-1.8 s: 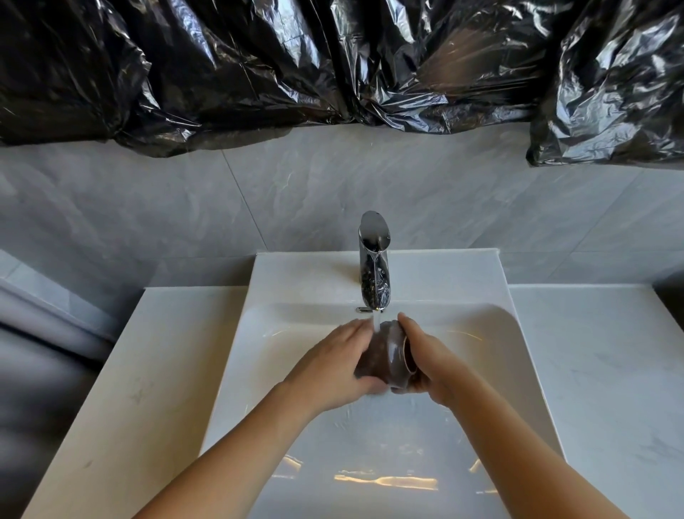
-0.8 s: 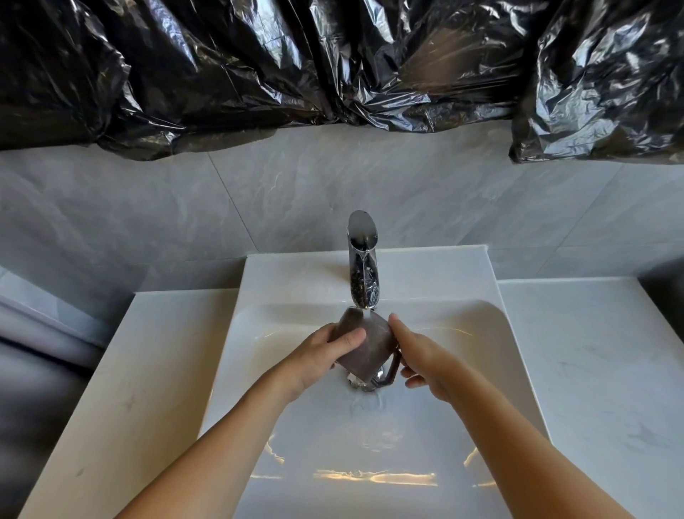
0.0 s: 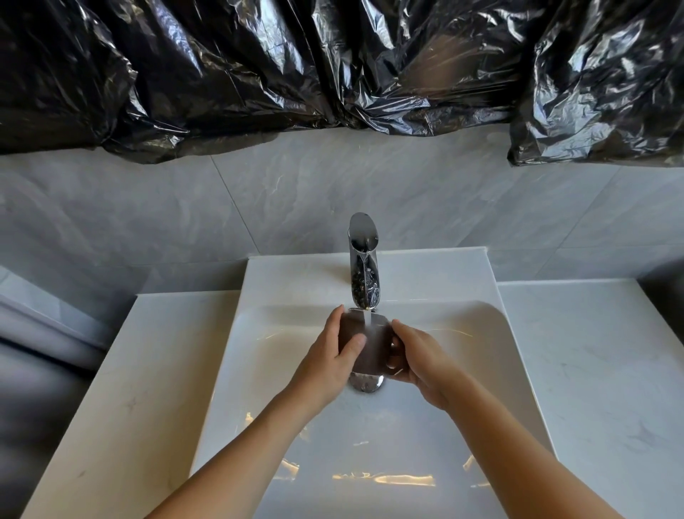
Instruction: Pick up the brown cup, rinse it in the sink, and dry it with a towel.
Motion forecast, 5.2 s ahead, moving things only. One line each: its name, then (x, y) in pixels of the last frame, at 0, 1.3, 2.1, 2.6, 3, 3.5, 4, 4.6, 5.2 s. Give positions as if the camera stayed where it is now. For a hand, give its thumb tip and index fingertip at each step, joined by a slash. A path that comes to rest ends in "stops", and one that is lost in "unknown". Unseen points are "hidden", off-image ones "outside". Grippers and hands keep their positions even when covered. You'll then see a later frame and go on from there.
brown ceramic mug: (367, 344) (349, 333) (369, 332) (374, 335) (378, 331) (360, 373) (345, 405) (342, 439) (348, 465)
chrome faucet lever: (363, 231) (363, 231) (363, 231) (362, 230) (364, 238) (364, 245) stops
left hand: (360, 333)/(342, 303) (357, 318)/(338, 320) (384, 367)/(355, 310) (369, 291)/(372, 232) (358, 299)/(371, 257) (357, 363)/(347, 348) (353, 388)/(345, 400) (342, 478)/(337, 407) (351, 490)/(336, 442)
right hand: (388, 323)/(377, 342) (384, 329)/(374, 329) (391, 350)/(389, 371) (389, 344)/(394, 368) (395, 346)/(395, 369) (392, 389)/(402, 418) (367, 435)/(380, 435) (384, 447)/(380, 441) (385, 487)/(398, 508)

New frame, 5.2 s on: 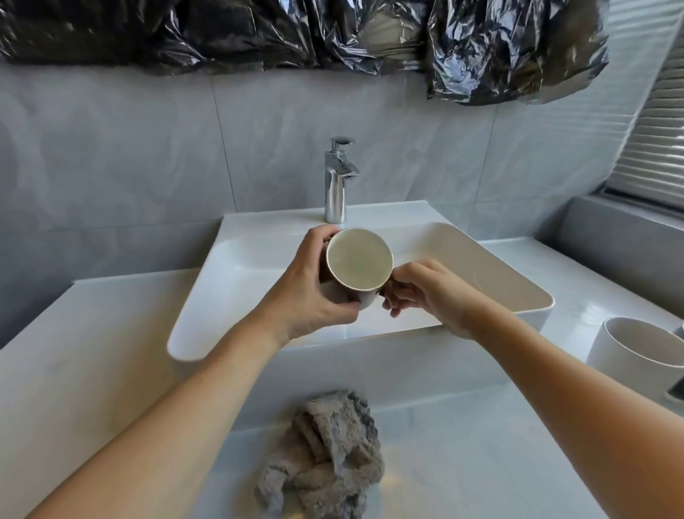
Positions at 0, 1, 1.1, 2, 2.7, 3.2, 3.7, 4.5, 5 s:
brown ceramic mug: (357, 265) (361, 286) (361, 281) (362, 278) (376, 261) (377, 268) (392, 256) (420, 263) (427, 255)
gray towel: (326, 457) (325, 438) (326, 423) (295, 496) (295, 374) (289, 375) (302, 374) (309, 356) (326, 356)
left hand: (361, 305)/(345, 237) (309, 369)/(304, 373) (299, 323)/(295, 323) (314, 382)/(312, 363) (353, 281)/(350, 296) (353, 289)/(361, 298) (380, 305)/(385, 283) (401, 297)/(425, 281) (401, 289)/(427, 271)
right hand: (394, 277)/(409, 296) (387, 288)/(411, 303) (388, 285)/(411, 299) (392, 282)/(411, 299) (398, 274)/(404, 292) (387, 263)/(382, 273) (398, 249)/(397, 258) (423, 238)/(422, 259) (422, 244)/(435, 254)

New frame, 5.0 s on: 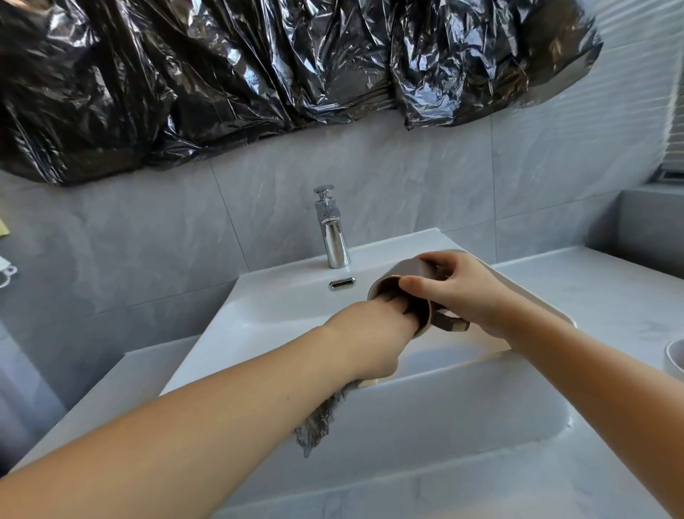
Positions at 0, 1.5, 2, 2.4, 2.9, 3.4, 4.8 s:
brown ceramic mug: (406, 291) (402, 304) (402, 307) (404, 299) (384, 278) (397, 285) (408, 313)
gray towel: (323, 415) (313, 411) (307, 407) (296, 375) (331, 367) (388, 372) (330, 378)
left hand: (388, 332)/(419, 307) (378, 340)/(400, 334) (364, 336)/(399, 329) (354, 305)/(368, 316) (346, 311)/(361, 315) (414, 326)/(416, 307) (346, 345)/(375, 337)
right hand: (397, 280)/(416, 289) (392, 281)/(406, 294) (396, 284)/(415, 300) (400, 276)/(423, 296) (427, 227)/(406, 259) (410, 273)/(408, 291) (402, 295)/(396, 300)

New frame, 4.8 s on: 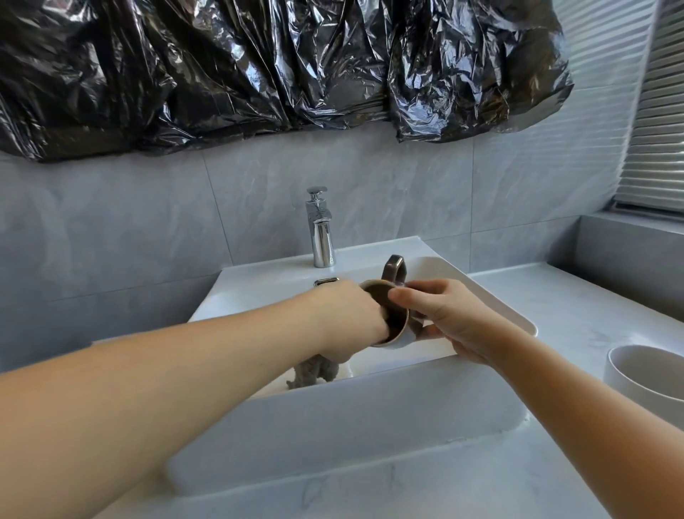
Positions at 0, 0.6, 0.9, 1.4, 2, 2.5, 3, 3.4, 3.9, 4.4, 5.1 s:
brown ceramic mug: (393, 312) (393, 311) (387, 311) (381, 293) (384, 313) (384, 322) (384, 323) (379, 307) (371, 300) (366, 308) (365, 301)
gray towel: (315, 370) (316, 364) (300, 362) (338, 368) (304, 366) (301, 362) (322, 347) (284, 323) (306, 310) (301, 322) (299, 320)
left hand: (333, 340)/(360, 334) (340, 326)/(350, 329) (338, 303)/(350, 315) (352, 305)/(354, 322) (346, 325)/(356, 327) (336, 316)/(351, 326) (346, 309)/(354, 315) (296, 273)/(317, 274) (307, 273)/(342, 258) (340, 268)/(361, 265) (349, 260)/(356, 264)
right hand: (389, 295)/(382, 300) (389, 293)/(383, 301) (389, 289)/(390, 307) (394, 282)/(379, 285) (387, 294)/(382, 309) (379, 297)/(378, 312) (380, 298)/(379, 315) (387, 287)/(384, 305) (368, 310)/(373, 275) (354, 327)/(374, 269) (351, 329)/(381, 263)

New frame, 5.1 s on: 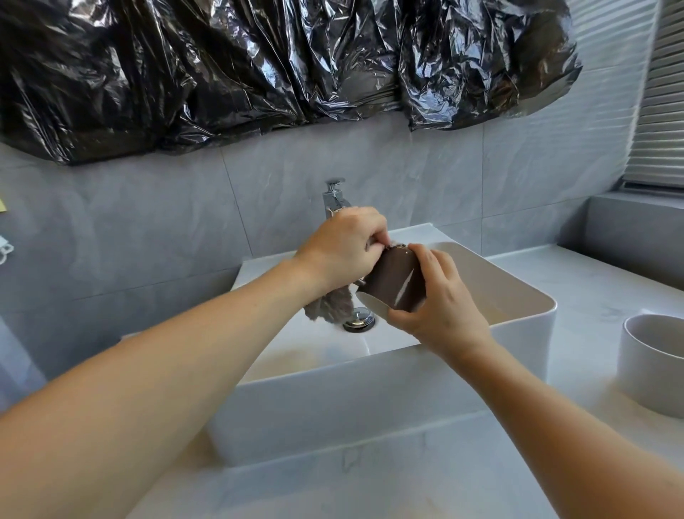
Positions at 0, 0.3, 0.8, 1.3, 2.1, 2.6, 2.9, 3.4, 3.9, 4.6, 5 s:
brown ceramic mug: (392, 282) (393, 281) (394, 282) (393, 283) (395, 280) (396, 279) (399, 277) stops
gray towel: (331, 303) (342, 301) (336, 308) (327, 318) (332, 335) (330, 328) (352, 331) (362, 325) (375, 317) (365, 330) (369, 301)
left hand: (376, 245)/(383, 248) (386, 236)/(381, 229) (376, 246)/(376, 250) (370, 249)/(379, 245) (369, 241)/(361, 242) (365, 251)/(353, 258) (365, 243)/(358, 260) (367, 242)/(362, 244) (374, 270)/(367, 288) (358, 278)/(359, 308) (367, 299)/(369, 308)
right hand: (380, 309)/(406, 246) (383, 310)/(407, 247) (389, 314)/(408, 248) (388, 312)/(404, 247) (388, 311)/(411, 248) (388, 311)/(413, 248) (391, 309)/(415, 245) (388, 307)/(418, 246) stops

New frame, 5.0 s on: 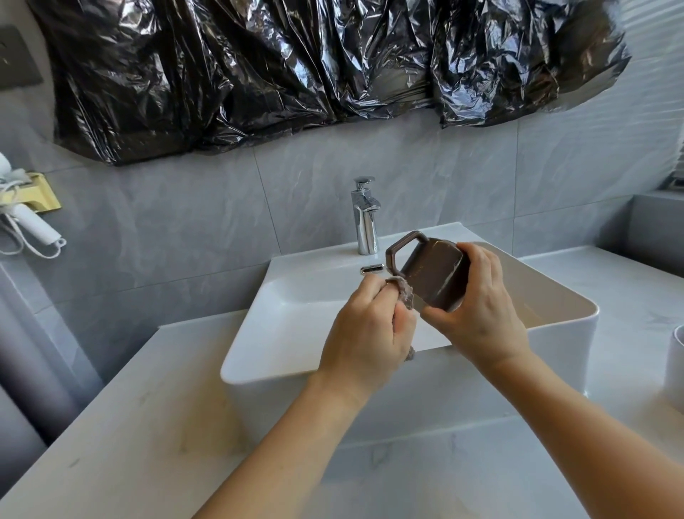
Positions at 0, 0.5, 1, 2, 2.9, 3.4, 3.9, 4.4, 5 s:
brown ceramic mug: (434, 275) (442, 276) (439, 277) (430, 274) (382, 296) (382, 294) (393, 299) (394, 296) (418, 294)
gray towel: (402, 300) (411, 339) (413, 338) (370, 331) (313, 330) (309, 332) (320, 331) (326, 329) (395, 333)
left hand: (400, 298)/(401, 307) (407, 269)/(419, 264) (397, 280)/(411, 269) (393, 261)/(394, 275) (379, 253)/(390, 250) (365, 266)/(363, 270) (385, 266)/(382, 271) (390, 264)/(388, 271) (402, 276)/(412, 258)
right hand: (424, 306)/(453, 248) (417, 307)/(452, 247) (416, 307)/(453, 248) (414, 309)/(450, 248) (399, 269)/(392, 276) (412, 276)/(399, 274) (419, 269)/(410, 280) (418, 260)/(433, 272) (433, 273)/(442, 287)

